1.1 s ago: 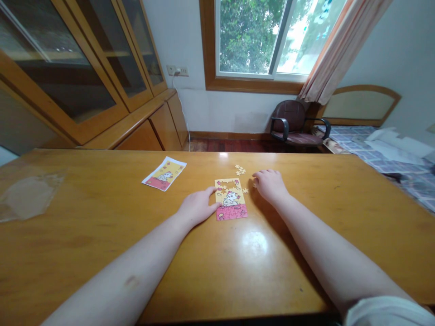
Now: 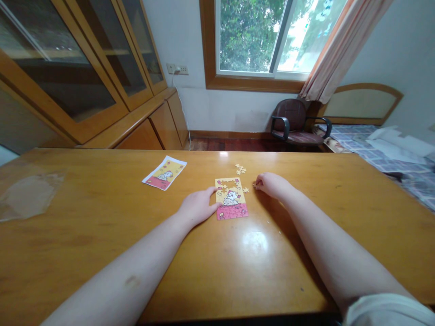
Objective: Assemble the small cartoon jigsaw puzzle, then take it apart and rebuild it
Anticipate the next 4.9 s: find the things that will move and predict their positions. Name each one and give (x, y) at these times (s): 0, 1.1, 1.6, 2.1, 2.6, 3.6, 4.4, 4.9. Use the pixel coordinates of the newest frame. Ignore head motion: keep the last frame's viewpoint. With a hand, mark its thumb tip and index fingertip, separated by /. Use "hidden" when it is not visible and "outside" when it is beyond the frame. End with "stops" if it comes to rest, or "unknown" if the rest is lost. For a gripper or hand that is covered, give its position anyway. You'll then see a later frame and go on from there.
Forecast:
yellow and pink cartoon jigsaw puzzle: (231, 198) (231, 198) (231, 198) (231, 198) (232, 200) (238, 209) (233, 206) (234, 204)
small yellow jigsaw piece: (255, 184) (255, 184) (255, 185) (254, 185) (250, 186) (234, 188) (226, 189) (226, 188)
left hand: (220, 203)/(217, 189) (221, 203)/(217, 190) (221, 203)/(217, 190) (221, 203)/(217, 190) (222, 205)/(218, 191) (230, 214)/(226, 198) (225, 208)/(221, 194) (225, 208)/(221, 194)
right hand: (257, 187)/(257, 186) (258, 187)/(257, 185) (259, 188)/(257, 187) (259, 187)/(258, 188) (252, 188)/(251, 187) (235, 189)/(236, 190) (229, 201)/(226, 187) (228, 201)/(226, 188)

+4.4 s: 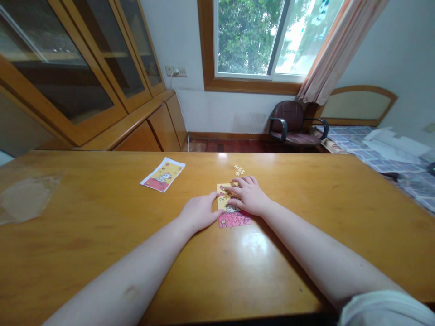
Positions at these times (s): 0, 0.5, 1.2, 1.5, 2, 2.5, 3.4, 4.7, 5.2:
small yellow jigsaw piece: hidden hidden hidden (251, 193) (250, 192) (236, 199) (233, 200) (228, 197) (227, 197)
right hand: (228, 202)/(225, 188) (227, 202)/(225, 189) (239, 187)/(238, 182) (254, 191)/(253, 190) (253, 194)/(252, 194) (240, 201)/(236, 202) (234, 204)/(234, 204) (229, 204)/(227, 200) (229, 205)/(227, 200)

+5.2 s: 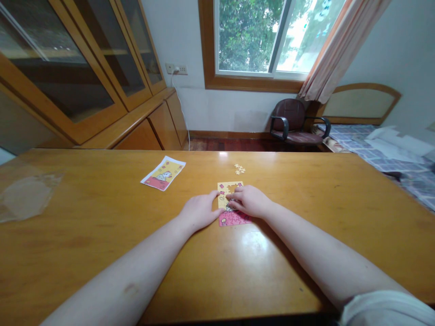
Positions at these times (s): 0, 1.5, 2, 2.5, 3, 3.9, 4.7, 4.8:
small yellow jigsaw piece: hidden hidden hidden hidden (256, 190) (250, 191) (235, 188) (235, 189)
left hand: (224, 209)/(220, 194) (224, 209)/(220, 194) (223, 208)/(219, 194) (220, 206)/(217, 195) (221, 207)/(217, 196) (226, 215)/(226, 201) (232, 201)/(230, 190) (233, 204)/(230, 192)
right hand: (229, 204)/(227, 199) (236, 183)/(242, 167) (238, 187)/(238, 172) (252, 195)/(245, 187) (262, 190)/(257, 190) (250, 193)/(249, 193) (237, 190)/(234, 190) (237, 191)/(234, 191)

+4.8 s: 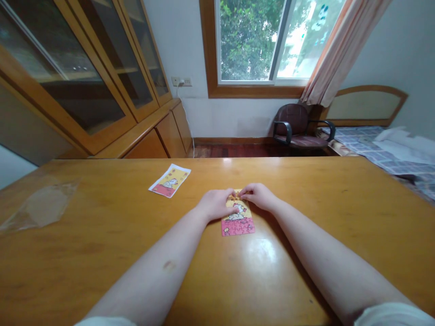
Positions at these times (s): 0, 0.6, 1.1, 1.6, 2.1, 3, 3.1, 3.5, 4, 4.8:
small yellow jigsaw piece: hidden hidden hidden hidden (255, 189) (257, 190) (258, 190) (242, 192) (235, 192) (233, 197)
left hand: (237, 210)/(234, 197) (238, 212)/(232, 202) (238, 207)/(233, 199) (238, 208)/(238, 199) (238, 203)/(237, 196) (227, 192)/(225, 193) (227, 193)/(225, 193) (234, 196)/(236, 189) (234, 194)/(232, 191) (227, 193)/(228, 193)
right hand: (241, 197)/(238, 196) (242, 197)/(238, 197) (246, 192)/(241, 193) (246, 198)/(242, 201) (254, 187)/(254, 189) (259, 195)/(261, 194) (260, 195)/(261, 194) (243, 193)/(244, 192) (238, 191)/(238, 190) (236, 199)/(233, 199)

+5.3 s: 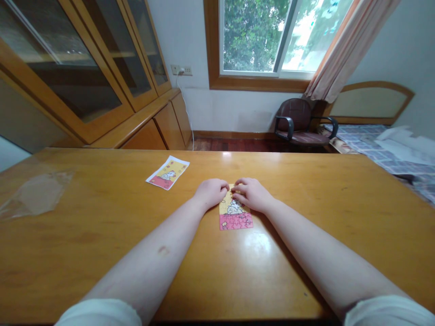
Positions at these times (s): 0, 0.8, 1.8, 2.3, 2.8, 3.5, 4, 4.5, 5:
small yellow jigsaw piece: (251, 184) (251, 184) (253, 183) (246, 184) (243, 187) (239, 191) stops
left hand: (225, 189)/(228, 191) (226, 187)/(231, 184) (228, 187)/(231, 186) (229, 190)/(231, 187) (231, 193)/(233, 190) stops
right hand: (233, 196)/(231, 193) (256, 177)/(252, 177) (253, 182)/(252, 182) (249, 184)/(248, 183) (245, 188)/(244, 189) (242, 193)/(238, 193) (242, 191)/(239, 191) stops

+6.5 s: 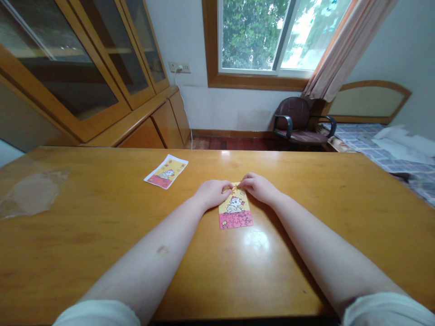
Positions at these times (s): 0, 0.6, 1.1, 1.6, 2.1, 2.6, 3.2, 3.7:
right hand: (243, 185)/(239, 187) (238, 188)/(239, 187) (236, 187)/(237, 187) (240, 190)/(238, 191) (241, 190)/(238, 191) (239, 191)/(238, 192) (250, 192)/(250, 190) (249, 189)/(247, 186)

